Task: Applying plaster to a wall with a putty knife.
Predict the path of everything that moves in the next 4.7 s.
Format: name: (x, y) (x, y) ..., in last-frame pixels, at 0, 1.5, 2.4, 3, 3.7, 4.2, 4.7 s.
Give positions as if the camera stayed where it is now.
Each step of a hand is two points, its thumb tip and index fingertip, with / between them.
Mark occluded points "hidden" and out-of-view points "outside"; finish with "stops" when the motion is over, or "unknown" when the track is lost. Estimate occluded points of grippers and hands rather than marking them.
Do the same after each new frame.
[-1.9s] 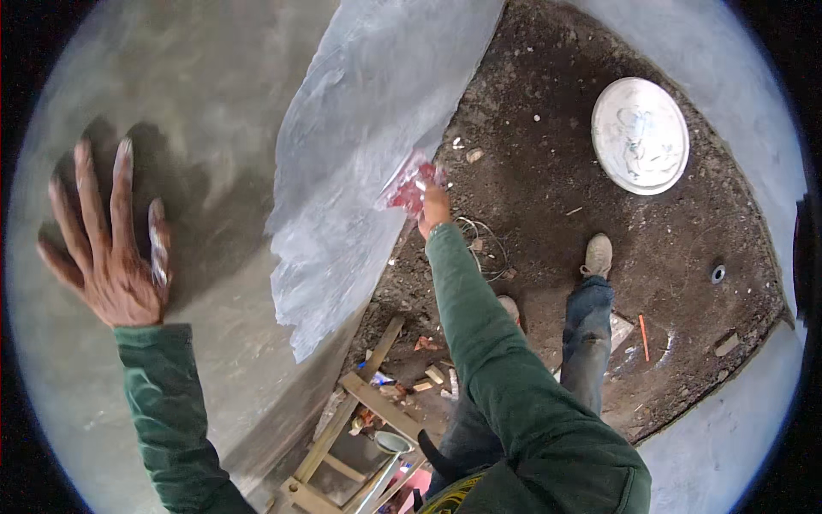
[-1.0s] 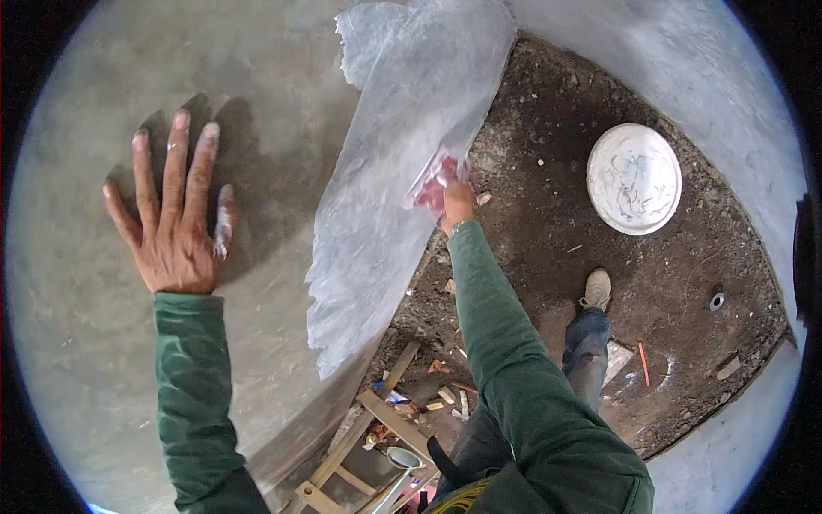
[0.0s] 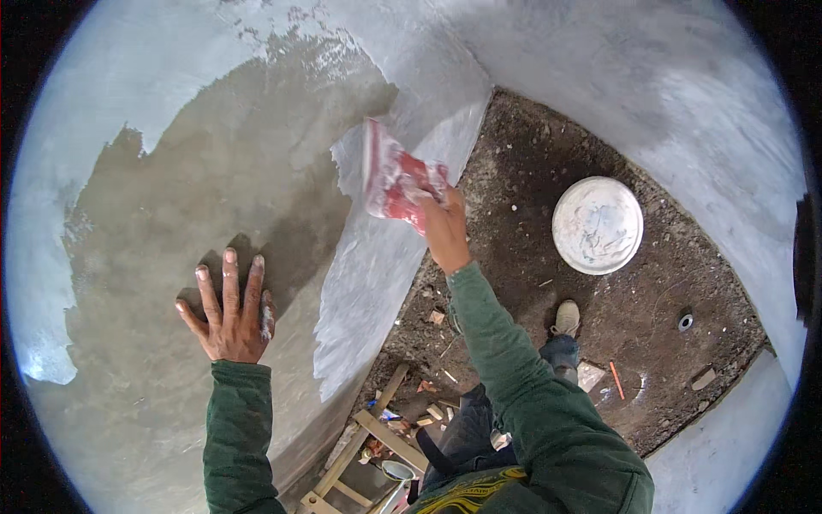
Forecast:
red putty knife: (399, 179) (372, 119) (402, 227) (338, 196) (391, 180) (463, 193) (465, 173)
left hand: (259, 292)/(256, 260) (271, 286)/(270, 248) (267, 296)/(265, 259) unknown
right hand: (423, 189)/(424, 174) (379, 175)/(376, 143) (407, 225)/(412, 206) (367, 218)/(356, 192) (399, 188)/(398, 169) (464, 200)/(460, 194) (468, 174)/(475, 170)

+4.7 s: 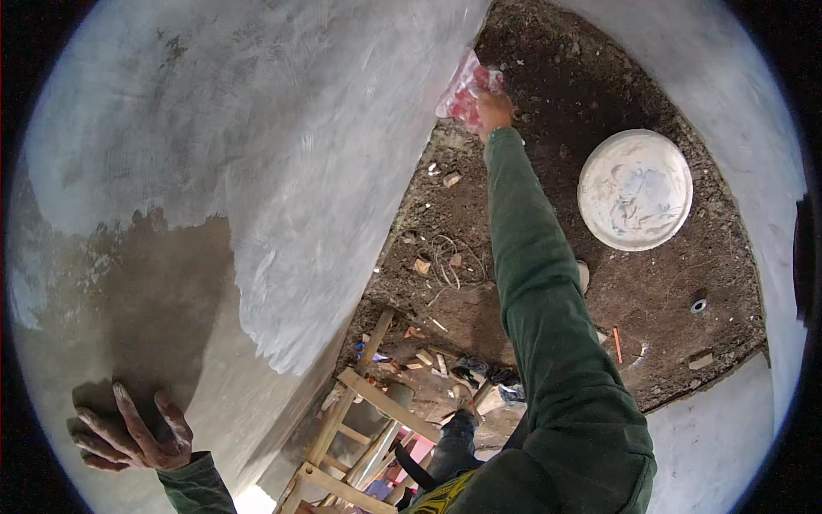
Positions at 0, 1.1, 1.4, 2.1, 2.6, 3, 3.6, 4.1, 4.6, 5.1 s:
red putty knife: (469, 94) (479, 84) (322, 137) (393, 118) (430, 169) hidden (670, 445) (645, 447) (702, 406) (734, 349)
left hand: (160, 395)/(111, 378) (162, 391)/(123, 364) (169, 373)/(132, 357) (170, 366)/(138, 356) (185, 348)/(146, 338) (171, 352)/(132, 333) (454, 393)/(446, 378) (435, 379)/(442, 363) (469, 398)/(464, 384) (563, 422)/(559, 418)
right hand: (473, 95)/(483, 90) (477, 93)/(469, 76) (343, 189)/(338, 153) (400, 125)/(410, 114) (444, 168)/(455, 145) unknown

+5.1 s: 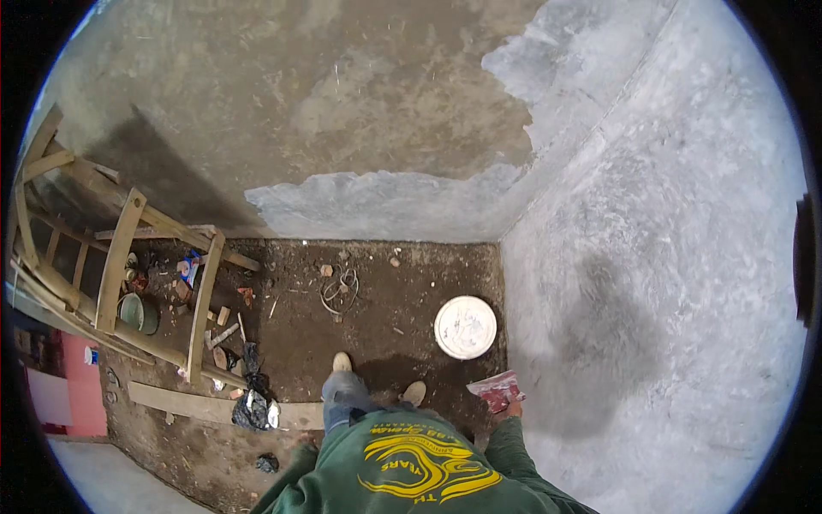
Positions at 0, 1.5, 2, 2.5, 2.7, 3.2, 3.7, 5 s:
red putty knife: (497, 391) (506, 404) (524, 412) (516, 412) (508, 408) (518, 416) (524, 417) (533, 430)
left hand: (315, 436)/(313, 430) (328, 495)/(334, 489) (343, 472)/(338, 469) (347, 485)/(344, 482) (341, 480)/(339, 475) (345, 481)/(342, 478) (350, 466)/(344, 460) (328, 481)/(326, 480)
right hand: (509, 390)/(508, 384) (521, 403)/(517, 396) (539, 411)/(533, 406) (524, 415)/(523, 408) (520, 411)/(520, 404) (527, 418)/(528, 410) (535, 414)/(533, 409) (539, 433)/(539, 426)

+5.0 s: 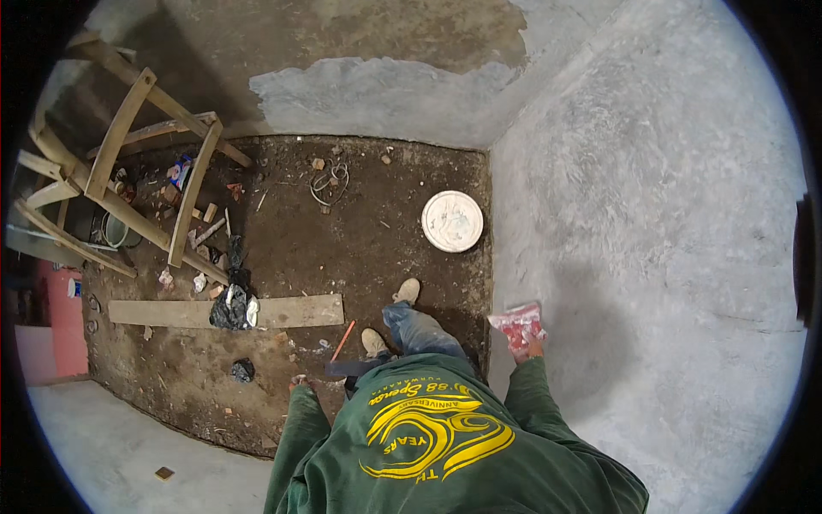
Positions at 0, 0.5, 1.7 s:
red putty knife: (519, 328) (483, 282) (474, 256)
left hand: (302, 374)/(300, 373) (270, 352)/(267, 350) (392, 233)/(386, 226)
right hand: (525, 331)/(525, 324) (489, 288)/(491, 287) (472, 264)/(480, 262)

